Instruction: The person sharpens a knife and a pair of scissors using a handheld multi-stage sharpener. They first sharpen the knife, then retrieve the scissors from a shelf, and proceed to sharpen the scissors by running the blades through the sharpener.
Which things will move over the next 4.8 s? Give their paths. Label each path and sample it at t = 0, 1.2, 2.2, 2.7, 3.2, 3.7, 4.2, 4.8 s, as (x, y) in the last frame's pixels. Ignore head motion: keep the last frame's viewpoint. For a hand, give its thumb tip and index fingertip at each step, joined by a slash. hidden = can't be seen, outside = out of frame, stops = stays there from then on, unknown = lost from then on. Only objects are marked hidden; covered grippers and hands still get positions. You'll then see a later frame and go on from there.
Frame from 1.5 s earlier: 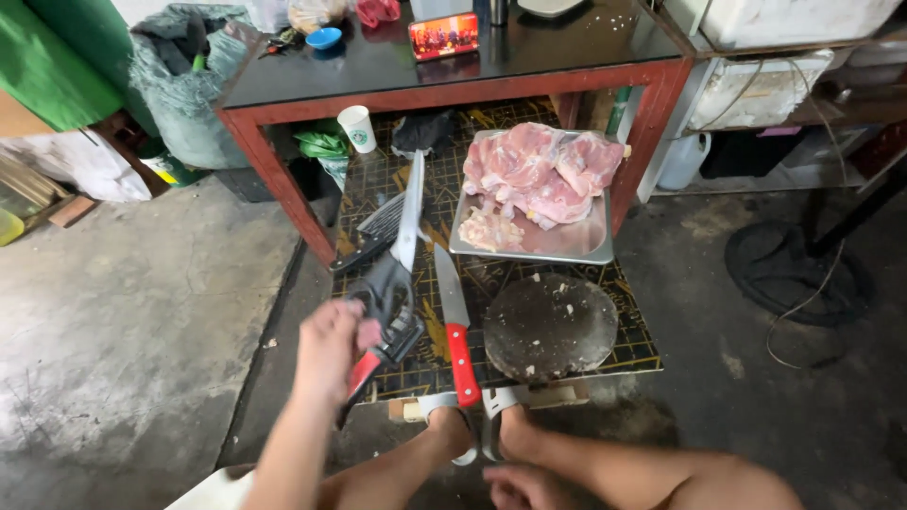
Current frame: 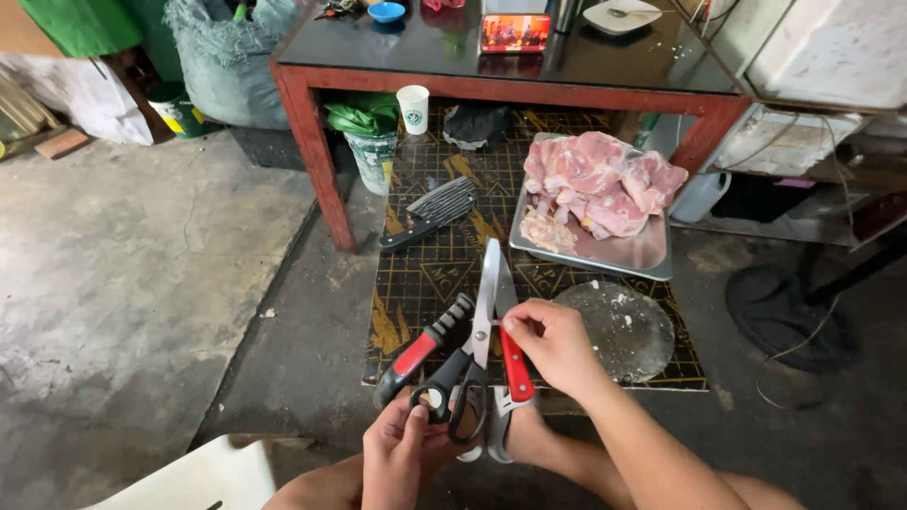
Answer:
black-handled scissors: (476, 347) (463, 354) (522, 353) (542, 367) (537, 400) (531, 416) (554, 446) (512, 431)
left hand: (422, 404)/(435, 404) (411, 414)/(423, 411) (482, 428)/(494, 424) (531, 450)/(544, 462) (508, 487)/(520, 494) (458, 419)/(461, 387) (562, 453)/(558, 388) (486, 392)/(484, 402)
right hand: (506, 322)/(502, 330) (551, 316)/(541, 307) (558, 410)/(551, 380) (541, 432)/(543, 411) (598, 433)/(590, 418) (586, 448)/(582, 434) (570, 479)/(560, 452) (573, 489)/(564, 460)

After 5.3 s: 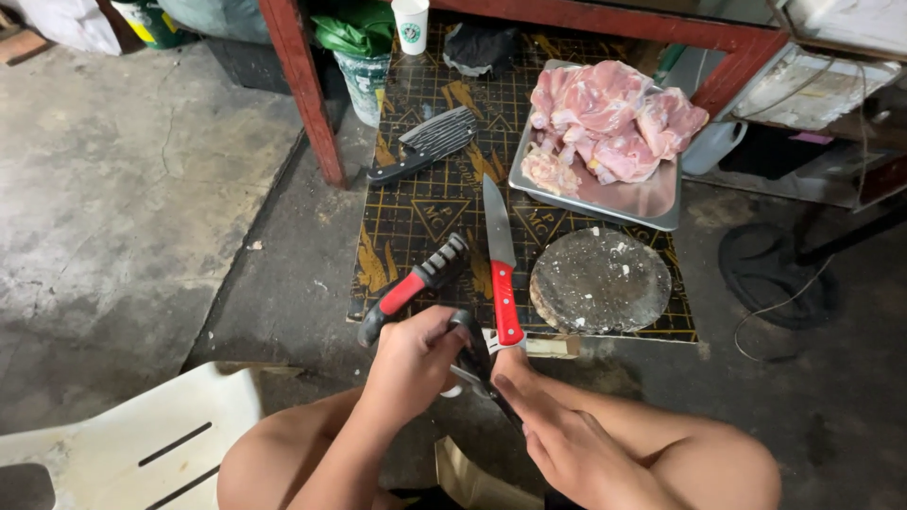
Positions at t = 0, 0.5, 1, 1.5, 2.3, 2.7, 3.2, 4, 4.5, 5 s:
black-handled scissors: (479, 375) (482, 362) (487, 312) (448, 306) (469, 325) (496, 356) (432, 289) (489, 354) (440, 293) (477, 348)
red and black knife sharpener: (412, 286) (412, 286) (414, 285) (400, 308) (420, 313) (385, 298) (398, 305) (397, 301) (406, 310) (407, 305)
left hand: (456, 332)/(454, 345) (438, 313)/(443, 303) (414, 316)/(394, 280) (398, 333)/(392, 296) (419, 344)/(408, 315) (384, 326)/(378, 297) (394, 332)/(387, 302) (394, 338)/(390, 305) (401, 336)/(397, 306) (402, 334)/(395, 304)
right hand: (530, 431)/(499, 373) (534, 425)/(497, 369) (507, 369)/(496, 321) (467, 363)/(459, 317) (490, 387)/(479, 343) (506, 410)/(499, 368) (452, 341)/(439, 303) (506, 409)/(493, 368) (459, 350)/(448, 307) (503, 409)/(486, 364)

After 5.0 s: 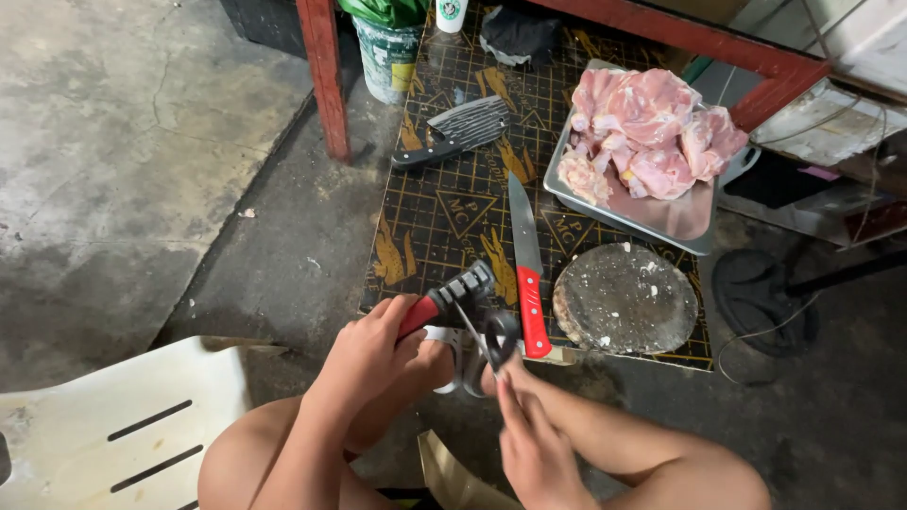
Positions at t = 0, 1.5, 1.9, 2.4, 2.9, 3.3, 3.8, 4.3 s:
black-handled scissors: (495, 357) (516, 386) (488, 323) (463, 298) (537, 388) (479, 319) (456, 290) (506, 376)
right hand: (515, 423)/(504, 376) (544, 458)/(531, 409) (505, 386)/(499, 343) (482, 361)/(472, 315) (551, 457)/(543, 406) (494, 378)/(489, 335) (472, 354)/(462, 306) (536, 449)/(520, 392)

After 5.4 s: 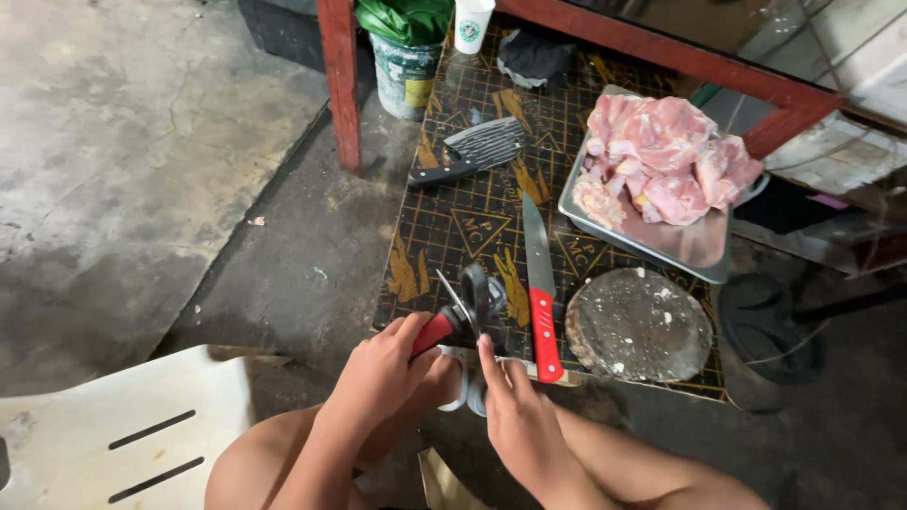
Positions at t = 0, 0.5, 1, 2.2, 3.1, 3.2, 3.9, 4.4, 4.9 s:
black-handled scissors: (475, 320) (544, 411) (501, 333) (542, 393) (496, 339) (506, 362) (513, 348) (489, 318) (530, 394)
left hand: (433, 355)/(428, 324) (444, 359)/(435, 329) (444, 357)/(434, 325) (451, 358)/(441, 319) stops
right hand: (493, 390)/(486, 342) (573, 479)/(551, 426) (515, 399)/(512, 352) (548, 453)/(548, 411) (509, 409)/(505, 361) (522, 432)/(518, 384) (525, 414)/(523, 370) (501, 383)/(500, 338) (546, 463)/(537, 409)

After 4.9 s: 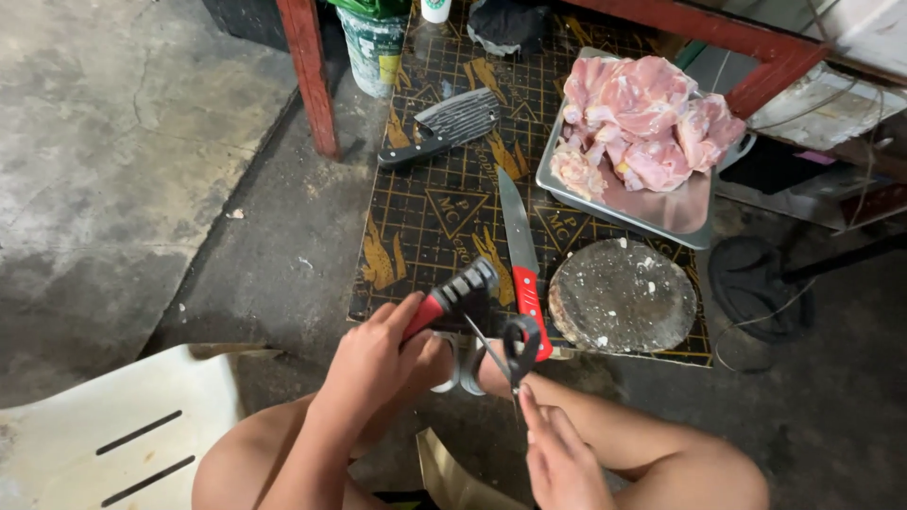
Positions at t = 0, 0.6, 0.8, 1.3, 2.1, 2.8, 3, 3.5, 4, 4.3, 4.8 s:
black-handled scissors: (513, 371) (483, 316) (466, 299) (518, 373) (460, 292) (519, 384) (493, 337) (465, 306) (575, 413) (611, 408) (603, 418)
left hand: (429, 337)/(419, 295) (426, 338)/(419, 298) (425, 339)/(418, 299) (424, 337)/(416, 294) (424, 340)/(419, 301) (418, 338)/(415, 294) (428, 343)/(419, 302) (424, 342)/(419, 303) (426, 340)/(424, 296) (427, 332)/(423, 293) (454, 359)/(451, 329)
right hand: (532, 438)/(520, 386) (498, 376)/(495, 333) (486, 363)/(479, 317) (533, 435)/(520, 392) (480, 358)/(471, 312) (535, 442)/(526, 402) (508, 399)/(506, 359) (479, 372)/(474, 328) (581, 462)/(584, 420) (613, 466)/(637, 404) (661, 499)/(610, 411)

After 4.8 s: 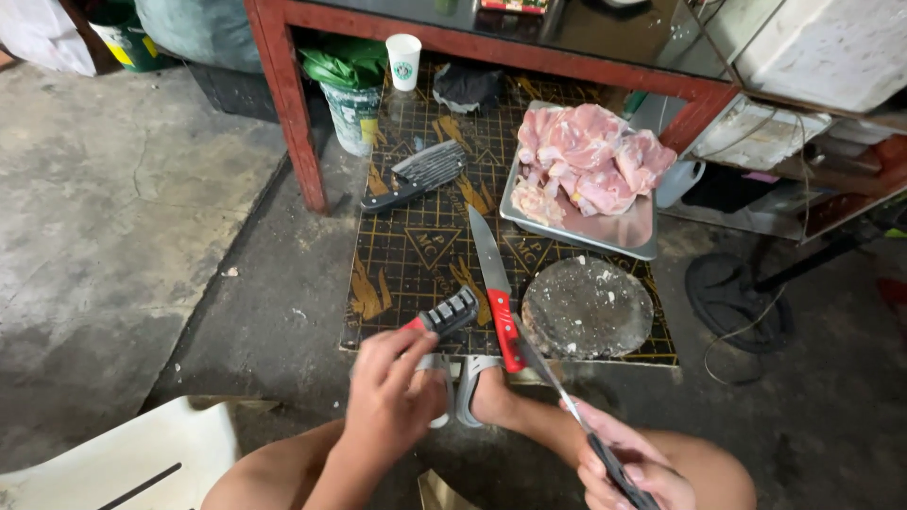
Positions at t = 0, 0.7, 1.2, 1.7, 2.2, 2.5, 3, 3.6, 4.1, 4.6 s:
black-handled scissors: (574, 411) (533, 398) (546, 376) (557, 382) (547, 368) (509, 352) (448, 318) (465, 350) (454, 332) (457, 338)
left hand: (435, 365)/(429, 336) (477, 403)/(490, 396) (498, 409)/(508, 400) (509, 420)/(518, 395) (436, 397)/(440, 383) (406, 365)/(394, 324) (409, 359)/(406, 324) (404, 354)/(402, 322) stops
right hand: (629, 475)/(581, 405) (619, 416)/(555, 411) (575, 405)/(551, 396) (556, 389)/(543, 376) (546, 372)/(542, 391) (506, 363)/(510, 380) (452, 340)/(466, 352) (491, 394)/(492, 395) (460, 361)/(476, 376) (486, 380)/(481, 378)

